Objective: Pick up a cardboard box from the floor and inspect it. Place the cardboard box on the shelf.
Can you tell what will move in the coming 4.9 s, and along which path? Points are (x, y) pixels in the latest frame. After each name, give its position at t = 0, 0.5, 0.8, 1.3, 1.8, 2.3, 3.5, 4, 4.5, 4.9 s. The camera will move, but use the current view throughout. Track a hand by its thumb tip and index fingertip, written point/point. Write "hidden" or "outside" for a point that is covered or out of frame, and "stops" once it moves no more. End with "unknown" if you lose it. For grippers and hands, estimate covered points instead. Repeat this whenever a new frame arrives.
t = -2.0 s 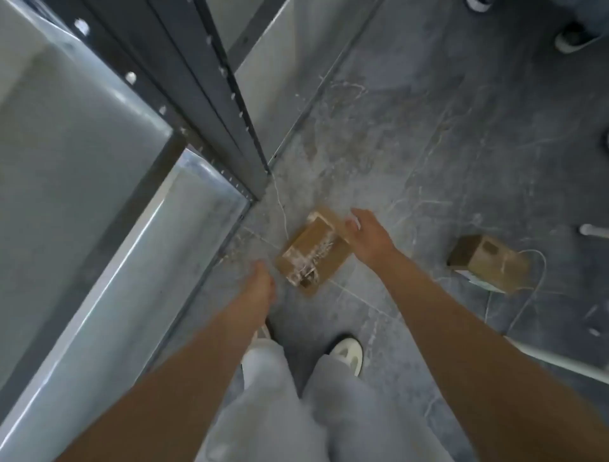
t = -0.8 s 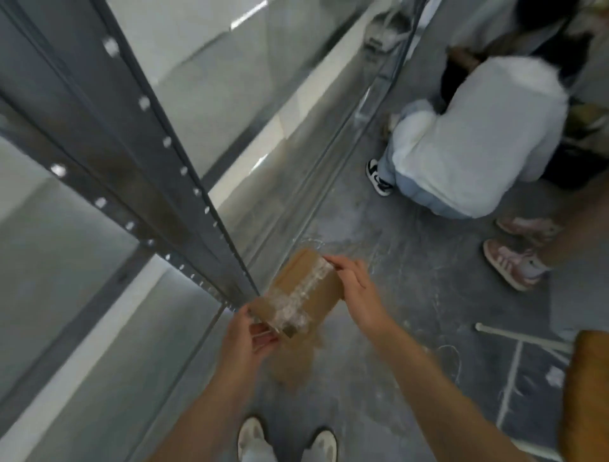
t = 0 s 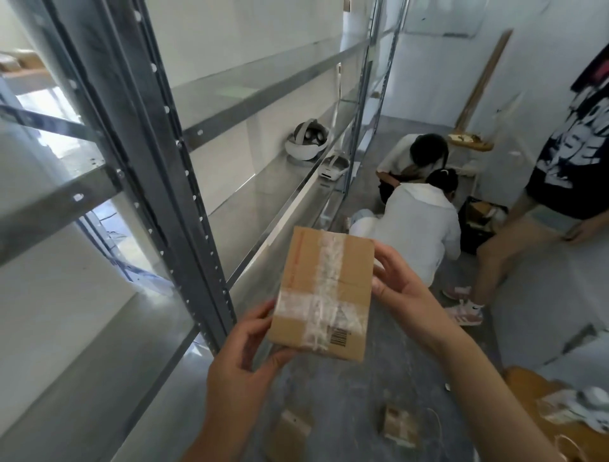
small taped cardboard box with red print and green note: (324, 292) (326, 262) (334, 262) (344, 256) (343, 253) (350, 257) (67, 453) hidden hidden hidden
left hand: (298, 356)/(287, 324) (314, 323)/(285, 272) (339, 328)/(292, 267) (331, 281)/(339, 276) (304, 271)/(301, 246) (305, 263)/(311, 250) outside unknown
right hand: (364, 280)/(358, 243) (362, 270)/(356, 241) (354, 267)/(374, 236) (381, 254)/(362, 251) (380, 259)/(370, 244) (396, 264)/(383, 243) (191, 324)/(140, 325) unknown

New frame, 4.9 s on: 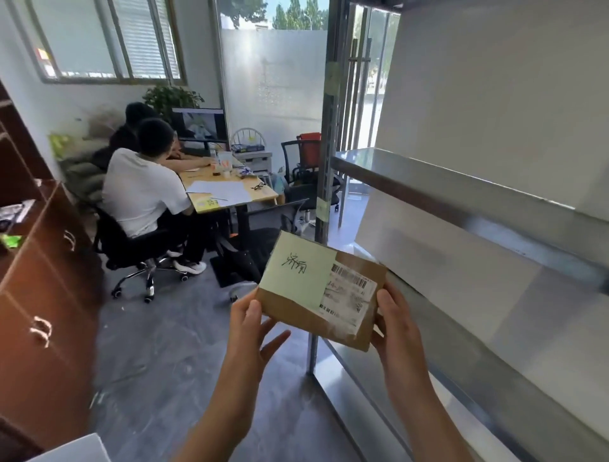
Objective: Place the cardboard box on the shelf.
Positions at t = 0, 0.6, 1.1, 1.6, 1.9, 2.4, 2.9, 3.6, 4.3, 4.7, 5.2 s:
small taped cardboard box with red print and green note: (321, 291) (307, 239) (292, 223) (309, 243) (312, 238) (316, 242) (325, 252) (363, 252) (363, 261) stops
left hand: (257, 299)/(275, 291) (267, 237)/(275, 237) (262, 215)/(270, 220) (284, 232)/(289, 237) (288, 227)/(293, 234) (294, 226)/(298, 234) (302, 239)/(306, 240) (342, 237)/(347, 236) (346, 245)/(350, 247) (346, 244)/(350, 248) (343, 244)/(346, 244)
right hand: (379, 290)/(369, 272) (339, 232)/(340, 223) (307, 218)/(315, 215) (327, 238)/(333, 236) (331, 235)/(332, 229) (332, 240)/(337, 236) (342, 249)/(346, 245) (381, 252)/(373, 255) (382, 260)/(372, 264) (383, 260)/(374, 268) (380, 265)/(374, 273)

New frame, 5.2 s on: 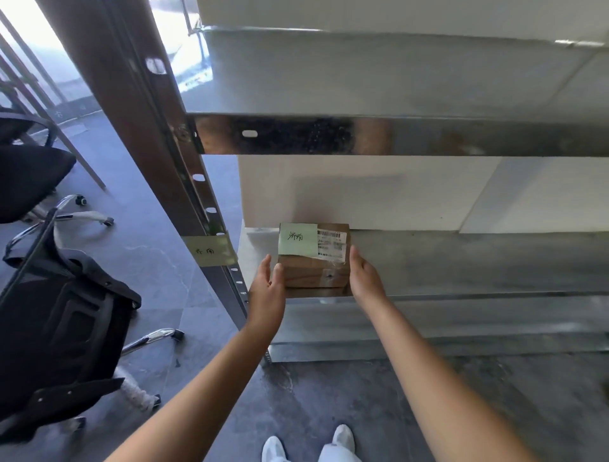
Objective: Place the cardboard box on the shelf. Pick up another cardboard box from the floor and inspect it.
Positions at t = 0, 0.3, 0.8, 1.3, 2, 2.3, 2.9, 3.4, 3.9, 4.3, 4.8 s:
left hand: (279, 264)/(269, 253) (306, 275)/(290, 244) outside outside outside outside outside outside outside outside outside
right hand: (353, 247)/(337, 257) (372, 259)/(374, 256) outside outside outside outside outside outside outside outside outside

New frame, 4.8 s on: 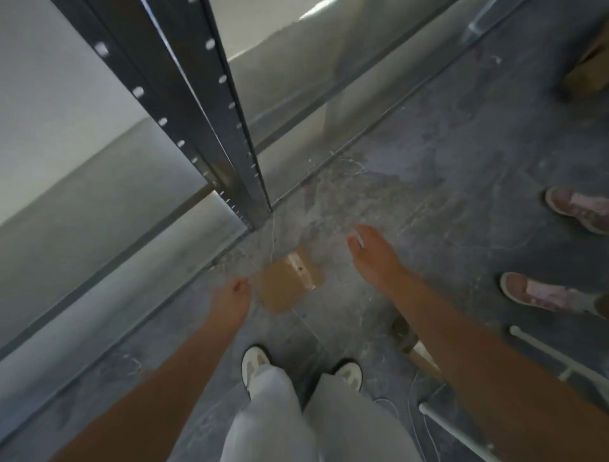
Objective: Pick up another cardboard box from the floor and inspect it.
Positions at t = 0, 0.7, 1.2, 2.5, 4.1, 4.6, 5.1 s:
larger cardboard box with black lettering and green note: (286, 281) (288, 282) (312, 262) hidden hidden hidden hidden
left hand: (243, 283)/(255, 291) (261, 285)/(258, 272) (267, 279)/(268, 262) unknown
right hand: (351, 238)/(354, 232) (316, 283)/(316, 282) (357, 259)/(353, 236) unknown

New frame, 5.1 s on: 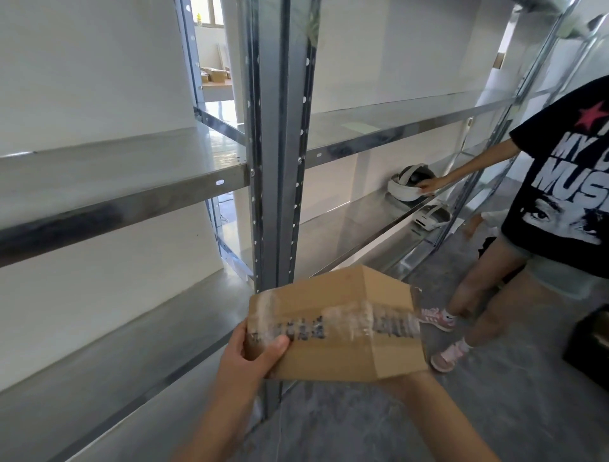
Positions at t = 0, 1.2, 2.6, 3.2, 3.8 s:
larger cardboard box with black lettering and green note: (335, 327) (334, 324) (321, 310) (309, 338) (302, 323)
left hand: (294, 341)/(274, 314) (260, 334)/(265, 302) (253, 325)/(253, 300) (240, 312)/(236, 301) (226, 302)/(241, 275)
right hand: (358, 328)/(345, 317) (380, 333)/(375, 314) (367, 344)/(364, 309) (347, 353)/(338, 332) (348, 344)/(346, 308)

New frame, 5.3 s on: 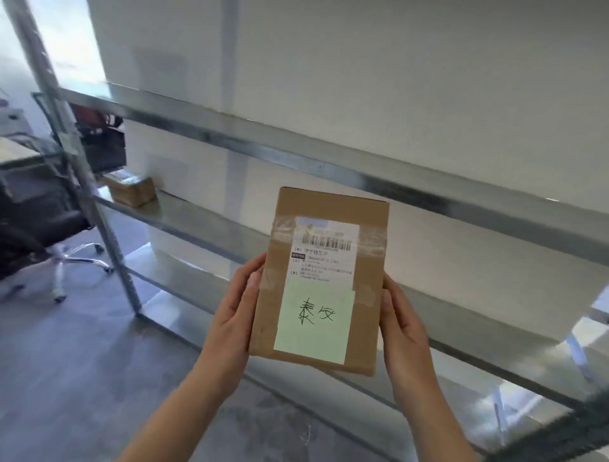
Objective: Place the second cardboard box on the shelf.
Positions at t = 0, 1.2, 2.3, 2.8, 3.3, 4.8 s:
larger cardboard box with black lettering and green note: (322, 280) (13, 147) outside outside outside (93, 71)
left hand: (256, 278)/(275, 259) outside outside unknown
right hand: (383, 288)/(371, 262) (62, 143)/(60, 136) (12, 97)/(24, 98) outside/(11, 73) outside/(13, 61) (116, 62)/(126, 74)

